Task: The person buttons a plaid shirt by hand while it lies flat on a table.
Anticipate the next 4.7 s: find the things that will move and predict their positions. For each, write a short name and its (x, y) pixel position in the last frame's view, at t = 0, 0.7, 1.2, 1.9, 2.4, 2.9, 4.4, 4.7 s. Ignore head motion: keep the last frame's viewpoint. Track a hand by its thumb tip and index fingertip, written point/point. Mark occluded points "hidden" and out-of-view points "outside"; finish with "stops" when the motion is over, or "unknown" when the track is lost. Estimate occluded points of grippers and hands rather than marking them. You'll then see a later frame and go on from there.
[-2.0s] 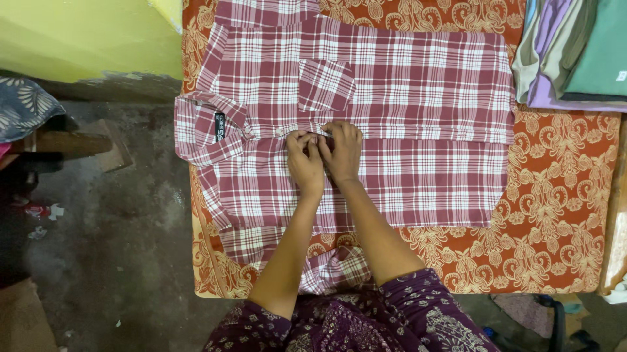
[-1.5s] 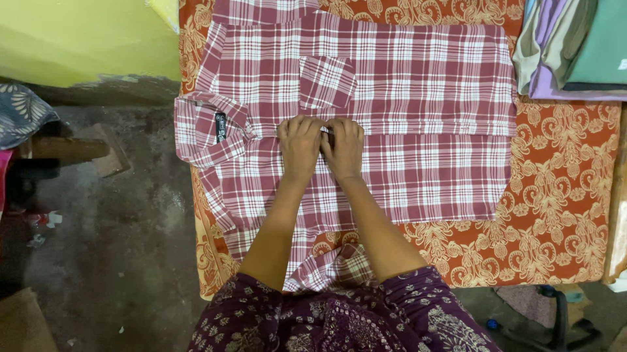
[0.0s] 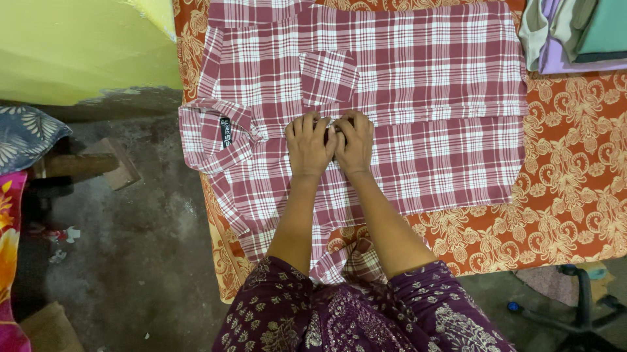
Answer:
left hand: (331, 127)/(326, 119) (328, 125)/(325, 119) (367, 148)/(362, 142) (369, 127)/(366, 127) (371, 127)/(371, 126) (371, 124)/(370, 126) (365, 129)/(365, 129) (365, 131)/(367, 129)
right hand: (339, 130)/(337, 125) (361, 131)/(358, 120) (375, 122)/(373, 116) (372, 114)/(373, 115) (373, 114)/(375, 117) (373, 117)/(376, 119) (373, 131)/(374, 122) (373, 130)/(375, 122)

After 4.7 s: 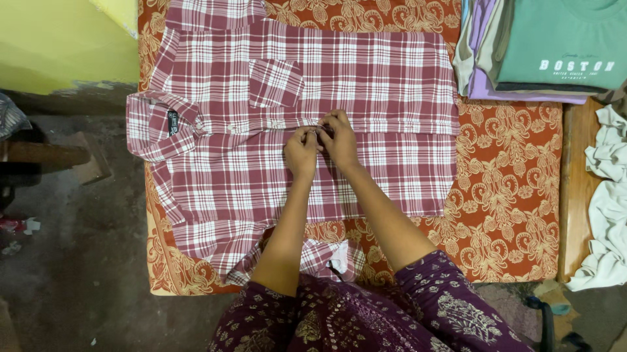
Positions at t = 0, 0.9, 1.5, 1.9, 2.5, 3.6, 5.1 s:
left hand: (312, 131)/(315, 130) (315, 131)/(315, 128) (315, 139)/(317, 123) (314, 140)/(315, 123) (323, 153)/(312, 128) (199, 123)/(187, 124) (271, 150)/(270, 133)
right hand: (320, 131)/(321, 124) (321, 131)/(324, 123) (320, 131)/(324, 127) (325, 138)/(325, 125) (361, 149)/(362, 137) (241, 165)/(244, 133) (292, 158)/(311, 133)

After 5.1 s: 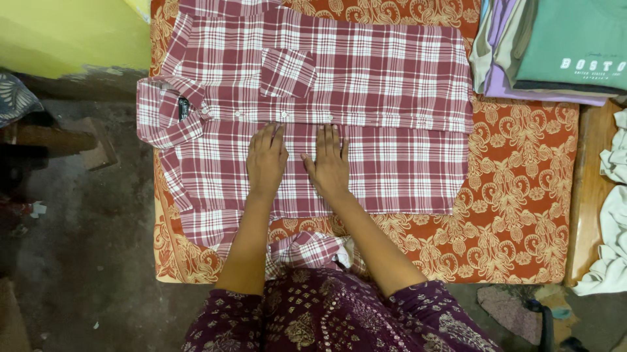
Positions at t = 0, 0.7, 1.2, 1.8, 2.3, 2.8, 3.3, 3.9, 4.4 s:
left hand: (281, 144)/(281, 126) (310, 153)/(305, 129) (324, 157)/(316, 132) (351, 166)/(345, 142) (378, 167)/(377, 143) (394, 160)/(389, 138) (392, 156)/(380, 131) (349, 127)/(351, 125) (367, 131)/(364, 124)
right hand: (303, 152)/(322, 127) (336, 148)/(354, 128) (364, 149)/(384, 128) (379, 154)/(397, 131) (391, 160)/(402, 139) (406, 150)/(415, 129) (448, 141)/(470, 130) (377, 142)/(377, 127) (376, 113)/(373, 110)

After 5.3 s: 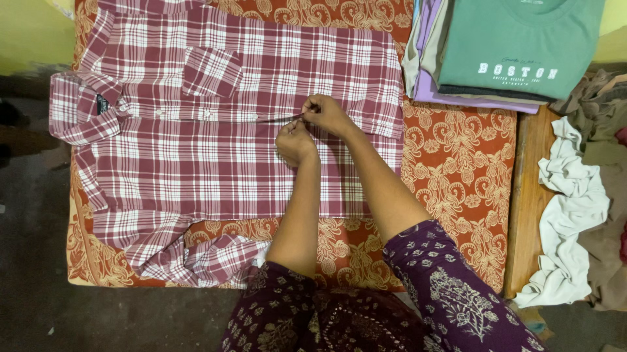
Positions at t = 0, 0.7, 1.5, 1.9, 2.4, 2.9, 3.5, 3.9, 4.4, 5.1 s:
left hand: (301, 123)/(300, 125) (300, 121)/(301, 123) (299, 122)/(298, 124) (297, 124)/(294, 118) (299, 126)/(295, 123) (299, 129)/(296, 117) (302, 127)/(297, 117) (302, 125)/(298, 116) (351, 139)/(347, 131) (350, 126)/(348, 125)
right hand: (305, 117)/(305, 114) (306, 119)/(308, 118) (302, 123)/(304, 115) (302, 124)/(303, 114) (304, 126)/(307, 118) (303, 125)/(306, 118) (312, 124)/(311, 116) (352, 125)/(351, 118) (355, 122)/(355, 116) (354, 123)/(355, 115)

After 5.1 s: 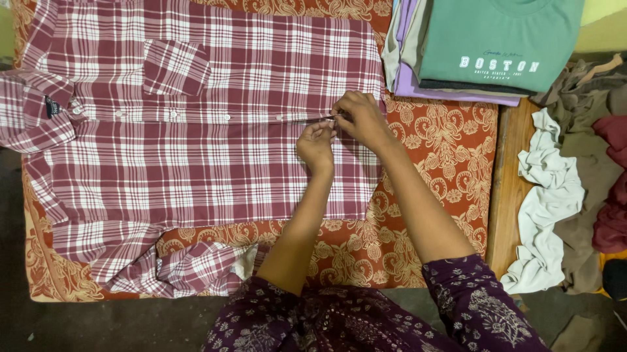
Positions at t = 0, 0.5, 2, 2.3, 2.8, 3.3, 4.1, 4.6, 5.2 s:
left hand: (330, 124)/(328, 123) (326, 123)/(327, 123) (324, 124)/(326, 125) (323, 127)/(324, 126) (327, 121)/(326, 116) (322, 131)/(324, 119) (318, 155)/(317, 141) (323, 153)/(318, 126) (336, 156)/(325, 131)
right hand: (335, 120)/(336, 112) (335, 122)/(335, 117) (331, 127)/(332, 119) (328, 127)/(331, 118) (328, 126)/(333, 116) (332, 124)/(336, 117) (362, 141)/(367, 140) (353, 135)/(354, 124) (370, 131)/(377, 125)

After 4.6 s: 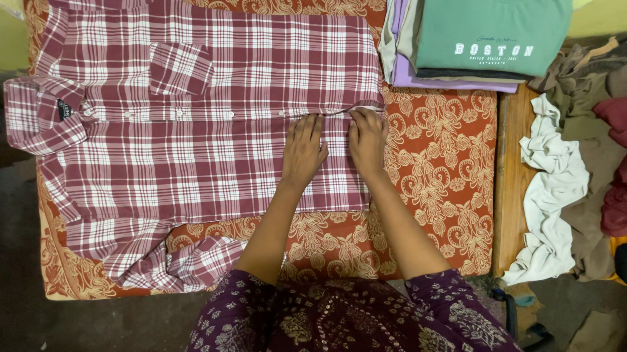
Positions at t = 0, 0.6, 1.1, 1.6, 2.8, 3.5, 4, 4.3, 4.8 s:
left hand: (324, 142)/(318, 115) (338, 144)/(326, 120) (339, 147)/(327, 121) (340, 147)/(327, 122) (332, 114)/(328, 115) (326, 115)/(327, 117) (325, 117)/(326, 120) stops
right hand: (353, 123)/(354, 112) (370, 118)/(377, 113) (376, 114)/(385, 95) (368, 121)/(361, 115) (335, 109)/(335, 102) (336, 110)/(334, 106) (332, 120)/(332, 110) stops

